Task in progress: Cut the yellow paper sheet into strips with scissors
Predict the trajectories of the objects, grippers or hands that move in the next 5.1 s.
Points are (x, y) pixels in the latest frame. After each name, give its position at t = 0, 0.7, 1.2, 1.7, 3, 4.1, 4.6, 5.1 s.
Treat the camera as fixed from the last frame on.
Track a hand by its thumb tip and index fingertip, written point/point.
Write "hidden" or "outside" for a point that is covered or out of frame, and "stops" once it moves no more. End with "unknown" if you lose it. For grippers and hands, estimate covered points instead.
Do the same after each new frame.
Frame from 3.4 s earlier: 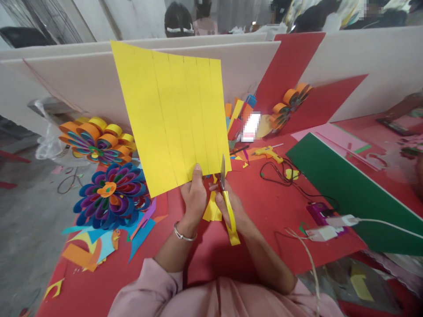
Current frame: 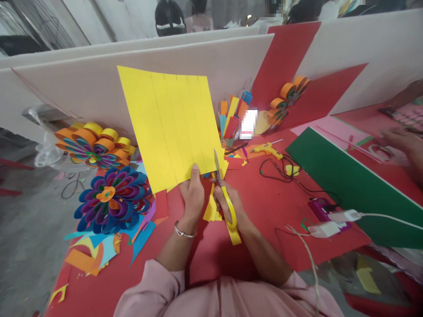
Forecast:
right hand: (214, 187)/(209, 182) (213, 187)/(209, 183) (212, 188)/(209, 182) (213, 185)/(210, 179) (216, 184)/(210, 181) (215, 185)/(211, 181) (213, 185)/(222, 166) (215, 185)/(225, 163)

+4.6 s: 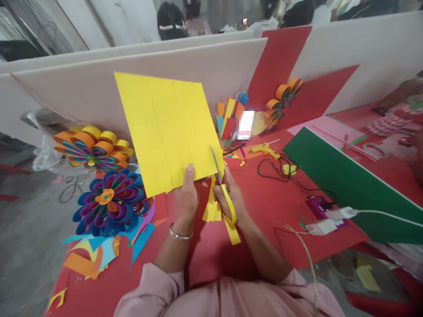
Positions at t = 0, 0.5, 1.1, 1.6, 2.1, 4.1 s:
yellow lined paper sheet: (171, 131) (176, 133) (181, 133) (180, 119) (183, 122) (191, 135)
yellow-handled scissors: (221, 182) (222, 183) (229, 182) (234, 182) hidden (236, 181)
left hand: (192, 164)/(193, 164) (193, 164)/(200, 171) (198, 168)/(205, 171) (203, 170)/(215, 187) (204, 169)/(215, 193) (209, 171)/(220, 192)
right hand: (211, 186)/(220, 167) (214, 186)/(223, 164) (220, 188)/(220, 165) (222, 191)/(218, 167) unknown

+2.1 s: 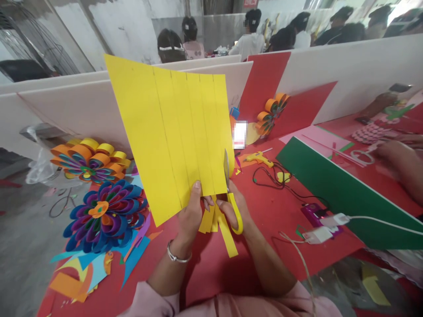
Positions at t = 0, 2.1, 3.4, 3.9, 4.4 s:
yellow lined paper sheet: (178, 135) (186, 147) (181, 133) stops
left hand: (198, 179)/(210, 203) (203, 181)/(215, 202) stops

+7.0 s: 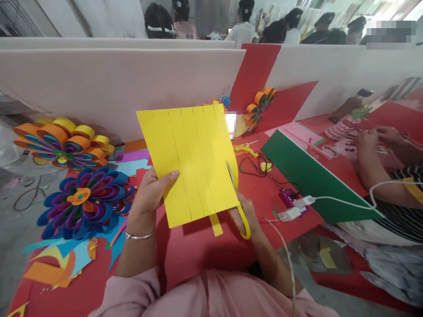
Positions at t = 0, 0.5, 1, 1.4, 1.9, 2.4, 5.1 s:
yellow lined paper sheet: (192, 161) (193, 164) (189, 164) (187, 164) (184, 166) (184, 167) (190, 176)
yellow-handled scissors: (237, 198) (237, 197) (235, 196) (234, 195) (231, 196) (230, 196) (227, 192)
left hand: (181, 172)/(179, 160) (180, 178)/(179, 168) (177, 180)/(177, 172) (177, 180)/(176, 174) (173, 183)/(173, 177) (174, 182)/(174, 176) (178, 180)/(178, 174)
right hand: (228, 201)/(222, 197) (223, 200)/(219, 194) (223, 200)/(219, 194) (222, 200)/(219, 196) (221, 200)/(216, 197) (221, 201)/(216, 197) (216, 195)/(212, 189)

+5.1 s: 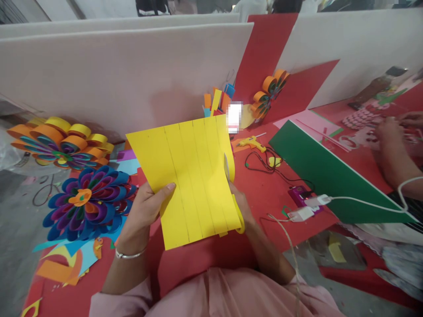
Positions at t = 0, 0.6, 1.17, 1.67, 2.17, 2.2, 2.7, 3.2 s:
yellow lined paper sheet: (190, 178) (190, 178) (190, 178) (188, 188) (192, 200) stops
left hand: (177, 183)/(177, 175) (178, 183)/(178, 175) (178, 183)/(178, 177) (160, 175)/(161, 169) (167, 179)/(168, 174) stops
right hand: (219, 195)/(216, 189) (219, 196)/(214, 189) (220, 194)/(214, 189) (219, 201)/(214, 200) unknown

